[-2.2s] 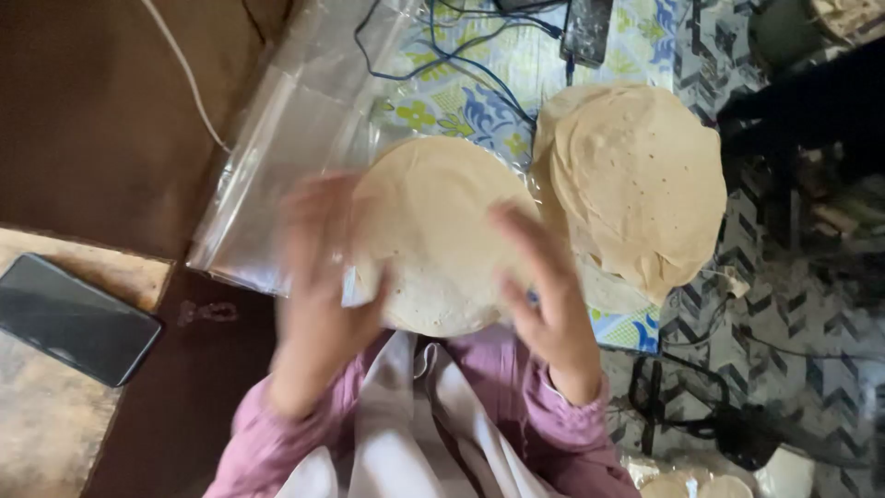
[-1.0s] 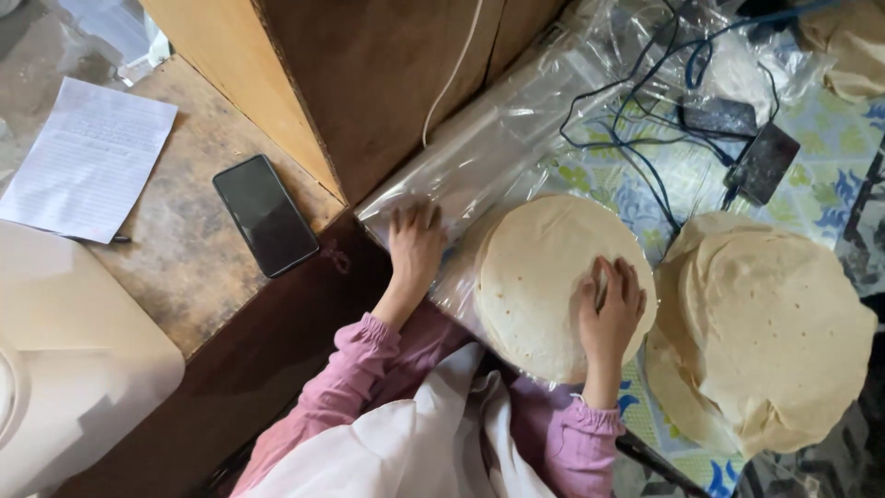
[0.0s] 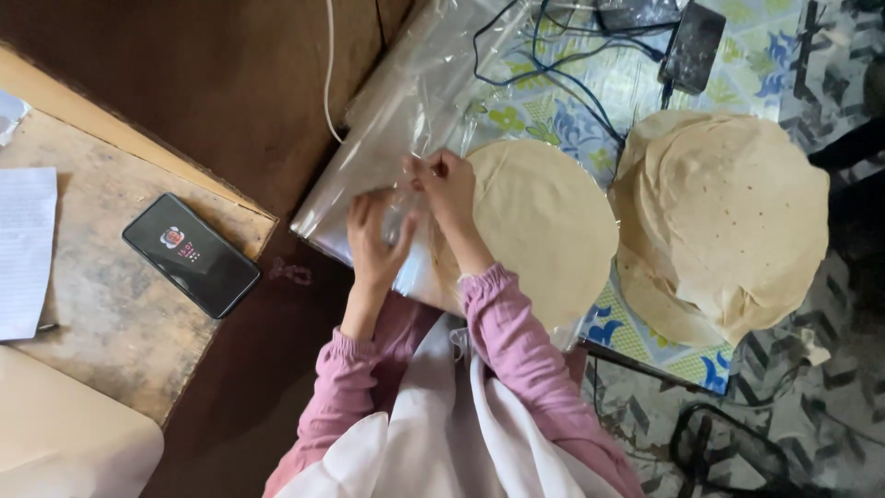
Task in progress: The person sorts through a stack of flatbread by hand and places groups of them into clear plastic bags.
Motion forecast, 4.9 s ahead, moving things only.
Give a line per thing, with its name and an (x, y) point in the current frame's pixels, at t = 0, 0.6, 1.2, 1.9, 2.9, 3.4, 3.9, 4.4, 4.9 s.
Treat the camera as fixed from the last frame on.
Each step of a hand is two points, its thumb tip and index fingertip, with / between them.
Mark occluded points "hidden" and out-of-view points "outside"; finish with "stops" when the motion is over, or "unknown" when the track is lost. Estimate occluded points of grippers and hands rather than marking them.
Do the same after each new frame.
clear plastic sheet: (387, 173) (397, 165) (548, 204) (533, 222) (551, 217) stops
round flatbread with small specks: (744, 214) (744, 214) (744, 214) (744, 214) (744, 214) (761, 222) (795, 190) (769, 197) (800, 208)
left hand: (418, 216)/(407, 194) (438, 190)/(421, 145) (404, 165)/(343, 140) (488, 240)/(484, 192) (417, 208)/(412, 174) (418, 190)/(401, 168) (421, 194)/(418, 172) (410, 211)/(412, 195) (412, 221)/(417, 202)
right hand: (415, 155)/(419, 168) (459, 138)/(447, 138) (629, 199)/(613, 190) (595, 246)/(629, 218) (680, 204)/(726, 170) (673, 160)/(716, 144) (816, 234)/(801, 221) (812, 195)/(808, 195) (764, 168)/(780, 165)

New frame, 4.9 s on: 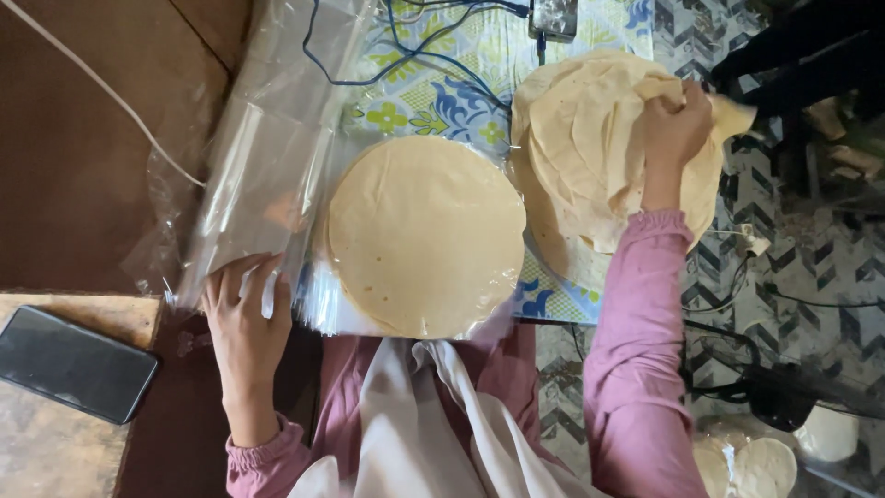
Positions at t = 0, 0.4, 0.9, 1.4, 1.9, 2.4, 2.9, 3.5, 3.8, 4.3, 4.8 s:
round flatbread with small specks: (691, 131) (659, 125) (658, 116) (691, 210) outside (513, 458) (434, 229) (430, 216) (432, 223) stops
clear plastic sheet: hidden hidden hidden hidden hidden hidden (253, 221) (253, 221) (227, 199) (400, 278) (436, 220)
left hand: (281, 280)/(279, 259) (453, 222)/(452, 194) (630, 152)/(628, 104) (616, 156)/(623, 116) (634, 173)/(627, 134) (437, 448)/(455, 423) (365, 223)/(352, 200) (354, 237)/(319, 197) (258, 241)/(214, 218) (341, 280)/(348, 271) (342, 220)/(374, 227)
right hand: (648, 100)/(661, 93) (644, 94)/(664, 99) (674, 111)/(685, 125) (726, 269)/(728, 260) outside (758, 455)/(733, 458) (505, 229)/(516, 182) (505, 228)/(533, 178) (507, 238)/(541, 188) (461, 281)/(456, 247) (476, 254)/(467, 230)

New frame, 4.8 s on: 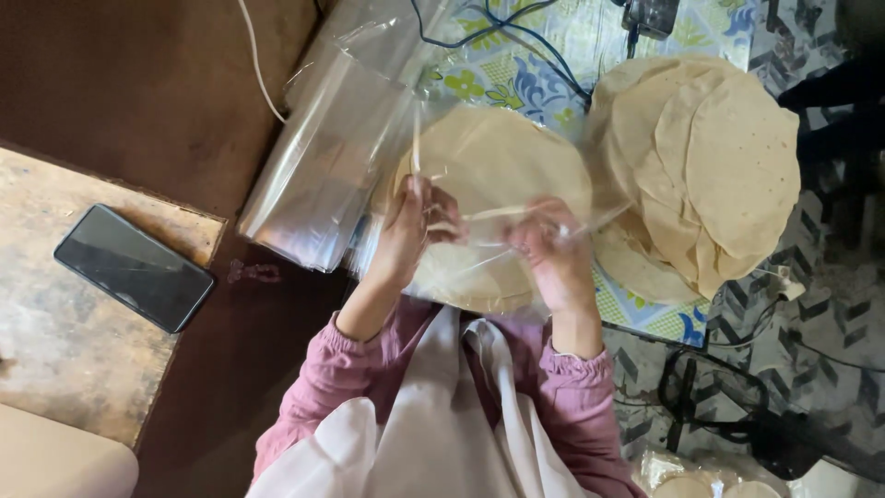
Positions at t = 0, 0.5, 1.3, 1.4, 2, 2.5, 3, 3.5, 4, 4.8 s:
clear plastic sheet: (505, 201) (482, 203) (480, 210) (483, 212) (489, 213) (489, 213) (489, 213) (489, 213) (489, 213) hidden
round flatbread with small brown spot: (740, 166) (740, 166) (740, 166) (740, 166) (740, 166) (740, 166) (749, 167) (817, 145) (815, 197) (491, 219)
left hand: (410, 183)/(437, 196) (422, 185)/(376, 133) (398, 265)/(362, 215) (393, 269)/(358, 218) (453, 219)/(433, 156) (489, 189)/(435, 136) (487, 187)/(443, 130) (481, 191)/(432, 136) (478, 194)/(428, 140) (430, 185)/(413, 154)
right hand: (543, 241)/(534, 216) (554, 225)/(554, 227) (563, 265)/(573, 245) (565, 268)/(566, 251) (559, 219)/(601, 181) (521, 206)/(562, 168) (699, 134)/(747, 115) (844, 178)/(839, 165) outside (559, 225)/(559, 206)

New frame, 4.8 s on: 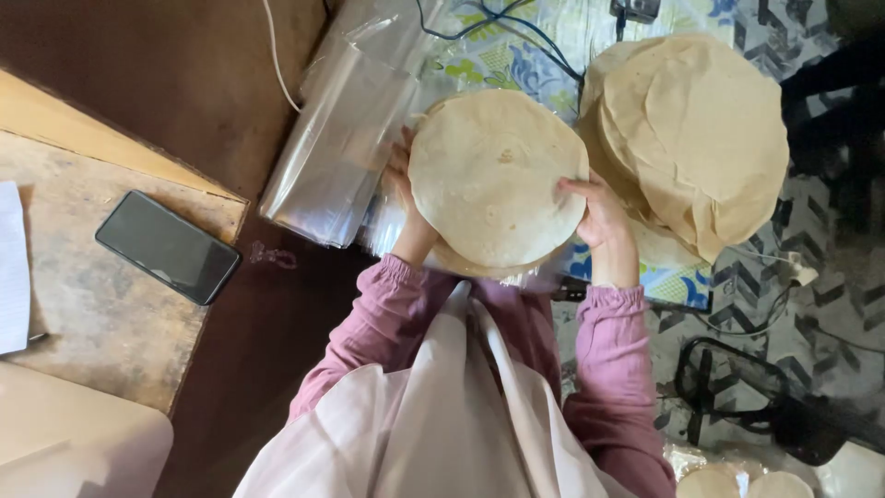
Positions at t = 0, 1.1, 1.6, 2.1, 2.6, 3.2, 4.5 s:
clear plastic sheet: (339, 152) (339, 152) (339, 152) (349, 148) (356, 150) (358, 143) (353, 168)
left hand: (438, 157)/(421, 128) (421, 166)/(415, 139) (412, 159)/(421, 138) (357, 184)/(356, 174) (313, 162)/(320, 167) (344, 172)/(332, 179) (377, 195)/(334, 141)
right hand: (563, 182)/(562, 165) (519, 179)/(548, 140) (468, 191)/(481, 144) (473, 192)/(483, 146) (476, 196)/(486, 152) (483, 198)/(490, 154) (350, 140)/(334, 135)

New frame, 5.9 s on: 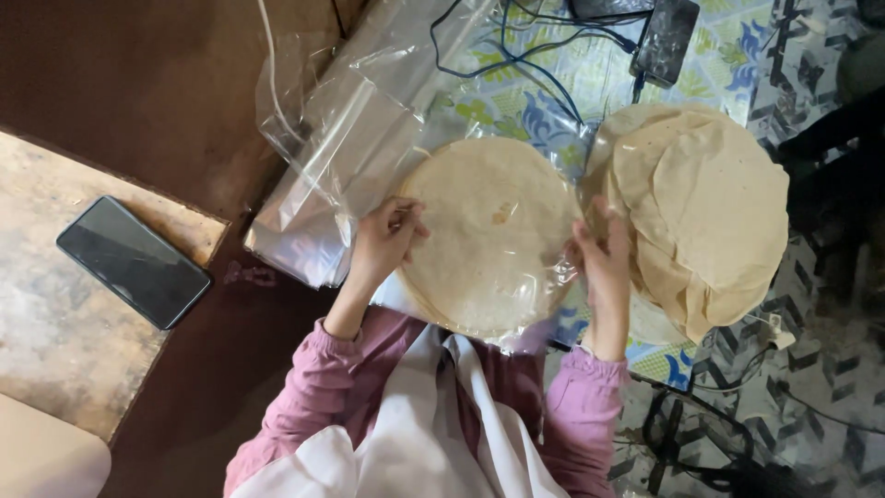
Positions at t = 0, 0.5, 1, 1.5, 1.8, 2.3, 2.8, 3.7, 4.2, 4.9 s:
round flatbread with large brown spot: (722, 208) (722, 208) (722, 208) (722, 208) (722, 208) (722, 208) (722, 208) (737, 205) (809, 245) (603, 218)
left hand: (415, 211)/(421, 205) (400, 247)/(399, 244) (394, 254)/(393, 257) (448, 230)/(440, 193) (500, 233)/(480, 173) (431, 177)/(427, 144) (415, 175)/(423, 151) (407, 176)/(412, 152) (435, 198)/(441, 175) (430, 202)/(435, 181)
right hand: (578, 223)/(598, 196) (563, 271)/(599, 231) (568, 278)/(587, 250) (566, 251)/(596, 217) (507, 236)/(550, 191) (561, 216)/(589, 190) (576, 234)/(586, 206) (672, 174)/(688, 154) outside (744, 251)/(729, 209)

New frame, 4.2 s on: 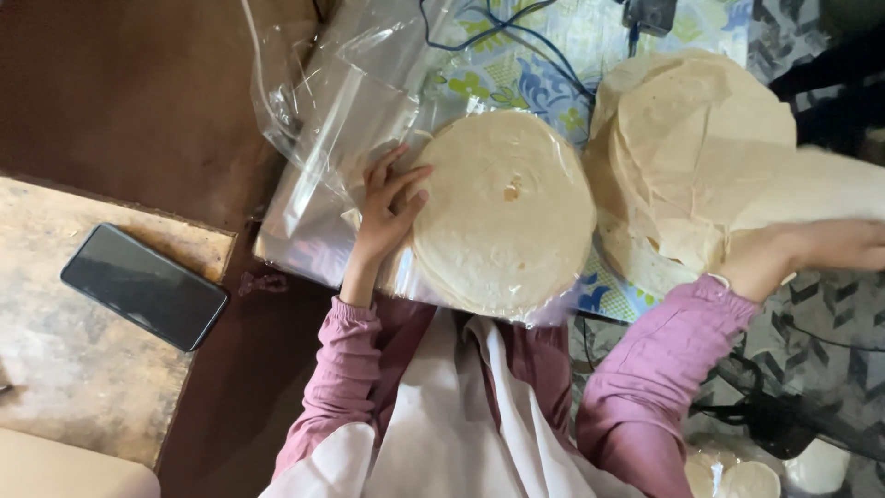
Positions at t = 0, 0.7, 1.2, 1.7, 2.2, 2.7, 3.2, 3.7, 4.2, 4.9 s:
round flatbread with large brown spot: (809, 194) (600, 197) (500, 207) (502, 212) (494, 215) stops
clear plastic sheet: (339, 118) (339, 118) (339, 118) (339, 118) (339, 118) (339, 118) (328, 151) (334, 141) (617, 275) (493, 222)
left hand: (426, 197)/(429, 172) (421, 201)/(424, 179) (421, 196)/(419, 173) (407, 190)/(410, 164) (426, 201)/(418, 185) (378, 179)/(370, 143) (318, 186)/(257, 165) (254, 114)/(241, 66) (433, 346)/(411, 247) (398, 228)/(396, 218)
right hand: outside (749, 217)/(730, 174) (590, 211)/(596, 185) (558, 231)/(612, 189) (558, 221)/(595, 176) (473, 236)/(480, 190) (470, 237)/(479, 193) (472, 236)/(481, 193) (582, 320)/(591, 191) (568, 239)/(595, 215)

